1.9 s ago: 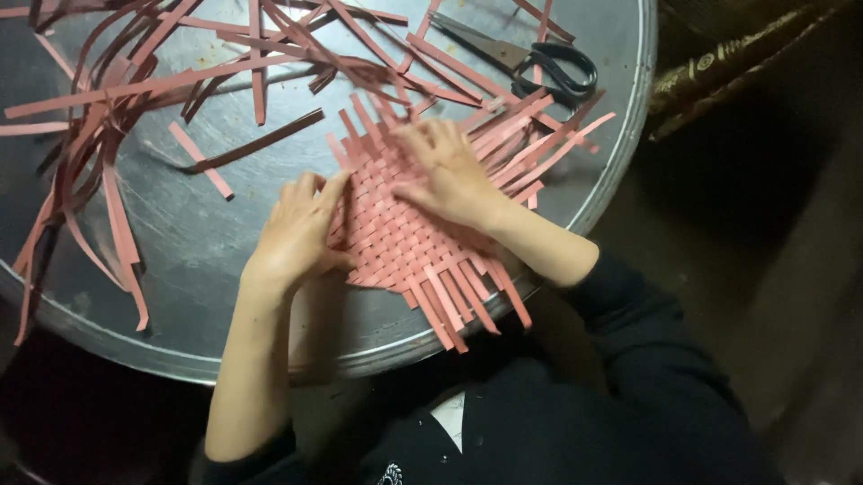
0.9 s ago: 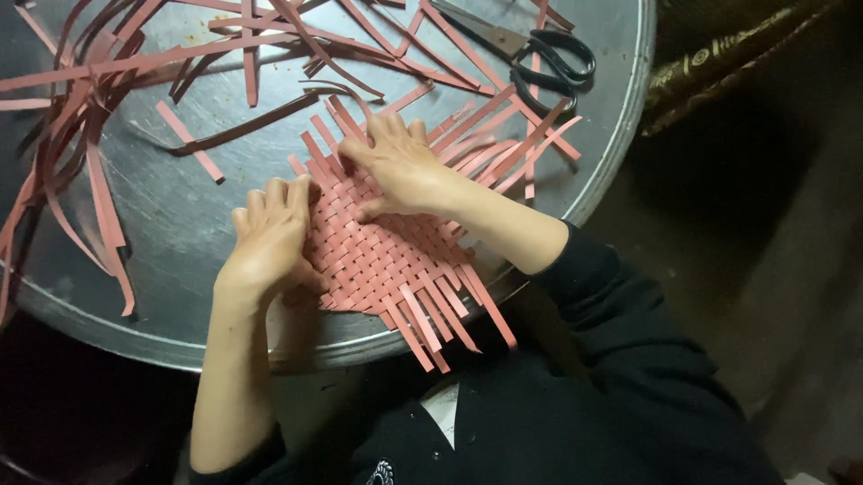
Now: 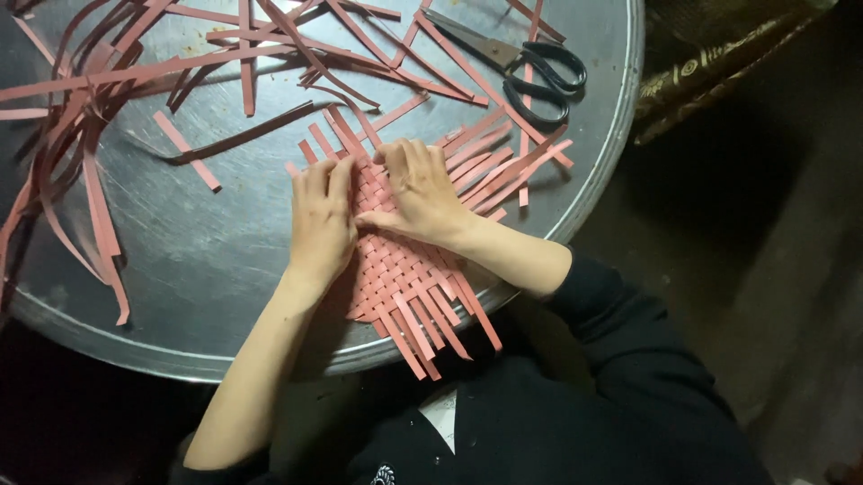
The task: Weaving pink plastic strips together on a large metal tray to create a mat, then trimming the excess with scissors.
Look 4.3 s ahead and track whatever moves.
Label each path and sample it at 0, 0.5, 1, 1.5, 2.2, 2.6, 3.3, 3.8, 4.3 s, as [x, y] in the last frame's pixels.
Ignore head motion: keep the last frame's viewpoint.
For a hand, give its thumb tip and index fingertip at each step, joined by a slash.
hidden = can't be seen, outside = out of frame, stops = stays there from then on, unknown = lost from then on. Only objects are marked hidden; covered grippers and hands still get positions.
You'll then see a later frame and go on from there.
black-handled scissors: [515, 62] [515, 62] [509, 70] [725, 74] [466, 240] [448, 242] [431, 239] [419, 230] [426, 230]
left hand: [365, 212]/[354, 159] [343, 198]/[364, 166] [333, 201]/[352, 169] [351, 179]/[352, 170] [352, 178]/[353, 170] [348, 174]/[351, 169] stops
right hand: [360, 226]/[377, 163] [572, 71]/[561, 71] [556, 106]/[552, 83] [682, 68]/[695, 92] [456, 311]/[483, 290] [431, 300]/[483, 266] [417, 294]/[465, 259] [396, 293]/[453, 249] [412, 302]/[460, 251]

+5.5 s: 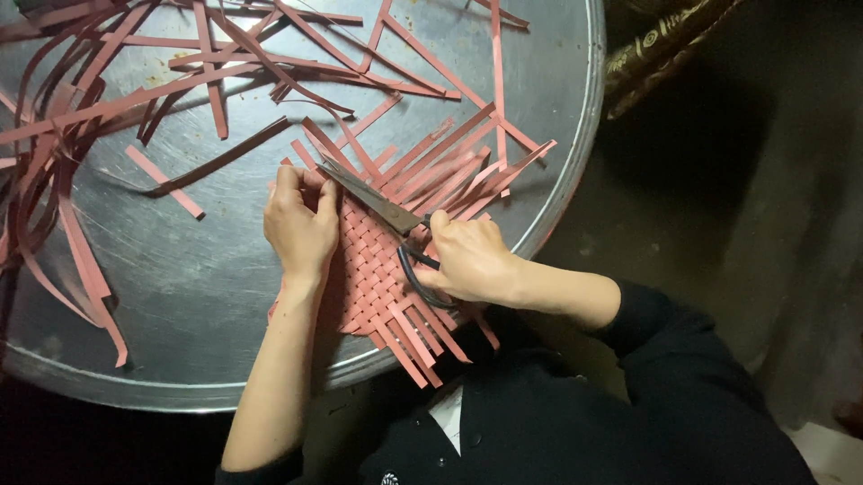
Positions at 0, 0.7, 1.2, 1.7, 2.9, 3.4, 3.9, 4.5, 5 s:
black-handled scissors: [410, 226] [465, 136] [475, 41] [465, 9] stops
long pink plastic strip: [462, 86] [462, 86] [462, 86] [462, 86] [442, 60] [450, 72] outside [458, 132] [447, 132]
left hand: [332, 185]/[317, 187] [336, 192]/[340, 180] [334, 197]/[350, 185] [340, 195]/[351, 181] [339, 185]/[344, 175] [342, 181]/[337, 164] [338, 186]/[318, 157] [349, 201]/[336, 169] [356, 206]/[335, 170]
right hand: [415, 277]/[448, 241] [467, 189]/[489, 161] [470, 77]/[508, 63] [432, 49]/[427, 55] [445, 55]/[445, 52] [437, 57]/[447, 59] outside [384, 151]/[376, 148] [366, 158]/[363, 156]

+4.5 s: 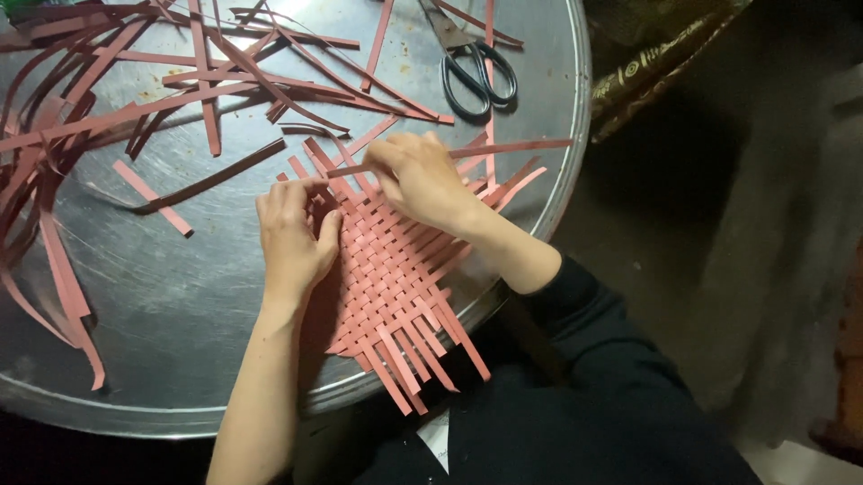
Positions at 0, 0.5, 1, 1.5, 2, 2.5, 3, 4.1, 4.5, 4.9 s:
long pink plastic strip: [449, 155] [440, 155] [423, 144] [424, 143] [420, 155] [420, 148] [421, 147] [192, 103] [325, 123] [426, 138]
left hand: [339, 218]/[327, 186] [346, 222]/[326, 186] [342, 219]/[325, 187] [342, 218]/[315, 173] [339, 215]/[328, 190] [335, 210]/[329, 205] [336, 215]/[339, 195] [332, 191]/[334, 206] [339, 194]/[341, 195] [346, 200]/[345, 195]
right hand: [375, 169]/[367, 166] [358, 175]/[354, 174] [348, 191]/[343, 195] [354, 224]/[343, 194] [350, 221]/[348, 197] [352, 220]/[346, 198] [356, 219]/[343, 176] [318, 158]/[327, 148] [355, 180]/[338, 171] [369, 190]/[354, 170]

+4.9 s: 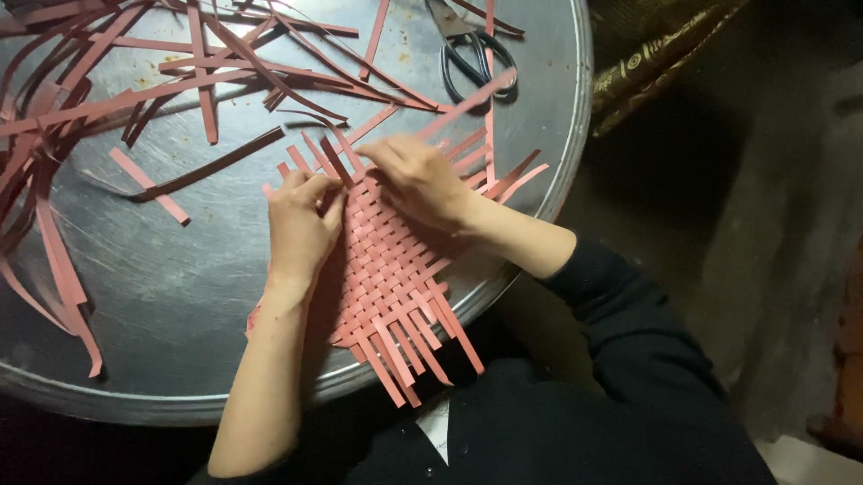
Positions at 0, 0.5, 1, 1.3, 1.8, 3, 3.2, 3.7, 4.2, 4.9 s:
woven pink mat: [363, 269] [363, 270] [365, 270] [365, 272] [359, 267] [336, 281] stops
long pink plastic strip: [429, 129] [432, 146] [432, 144] [435, 141] [426, 146] [412, 158] stops
left hand: [348, 192]/[346, 186] [358, 191]/[342, 191] [354, 192]/[341, 195] [349, 195]/[341, 197] [305, 205]/[317, 182] [280, 224]/[287, 212] [281, 224]/[286, 206] [278, 214]/[280, 205] [290, 222]/[285, 198] [284, 219]/[293, 196]
right hand: [370, 182]/[356, 161] [363, 190]/[365, 177] [392, 162]/[380, 158] [385, 175]/[369, 170] [370, 217]/[356, 196] [293, 191]/[307, 206] [299, 197]/[301, 209] [303, 213]/[304, 218] [311, 207]/[311, 212] [317, 214]/[292, 180]

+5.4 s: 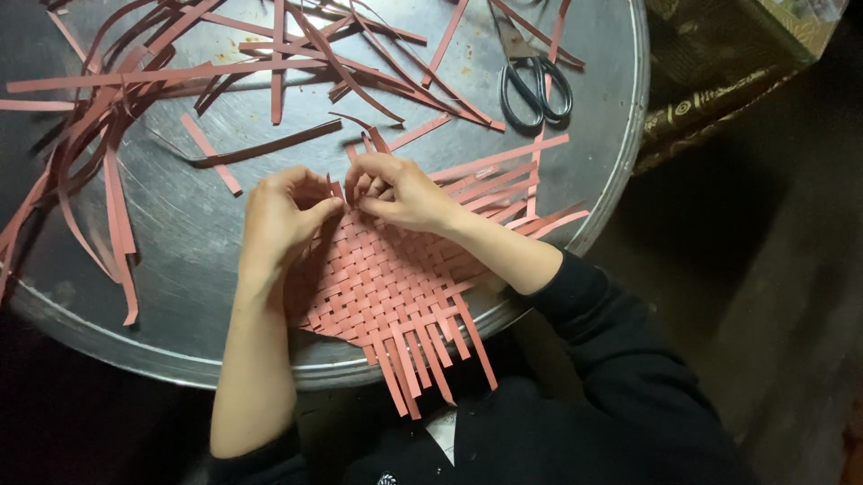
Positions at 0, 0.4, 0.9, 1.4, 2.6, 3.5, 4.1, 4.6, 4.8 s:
left hand: [339, 205]/[331, 186] [333, 210]/[342, 211] [342, 233]/[340, 226] [344, 230]/[340, 225] [322, 333]/[295, 286] [325, 349]/[306, 285] [312, 318]/[277, 273] [282, 263]/[247, 230] [311, 189]/[310, 186]
right hand: [361, 201]/[343, 186] [364, 197]/[345, 192] [362, 208]/[355, 190] [364, 207]/[351, 187] [359, 213]/[356, 192] [361, 212]/[358, 191] [365, 203]/[359, 176] stops

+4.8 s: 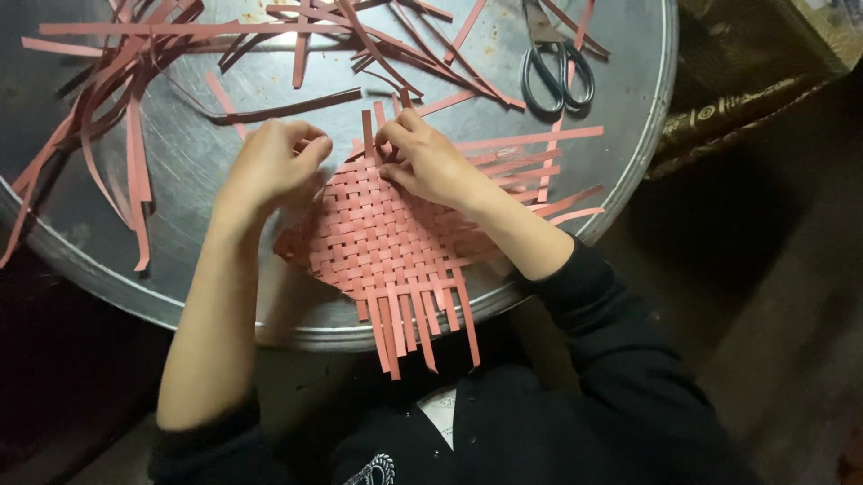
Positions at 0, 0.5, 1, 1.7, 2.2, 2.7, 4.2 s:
left hand: [330, 149]/[329, 147] [361, 154]/[352, 153] [355, 147]/[353, 149] [358, 171]/[355, 158] [359, 171]/[355, 154] [367, 150]/[357, 148] [358, 176]/[364, 152]
right hand: [383, 170]/[382, 144] [381, 166]/[377, 129] [383, 168]/[372, 123] [380, 171]/[366, 133] [378, 174]/[372, 148] [376, 175]/[374, 156] [380, 180]/[379, 153]

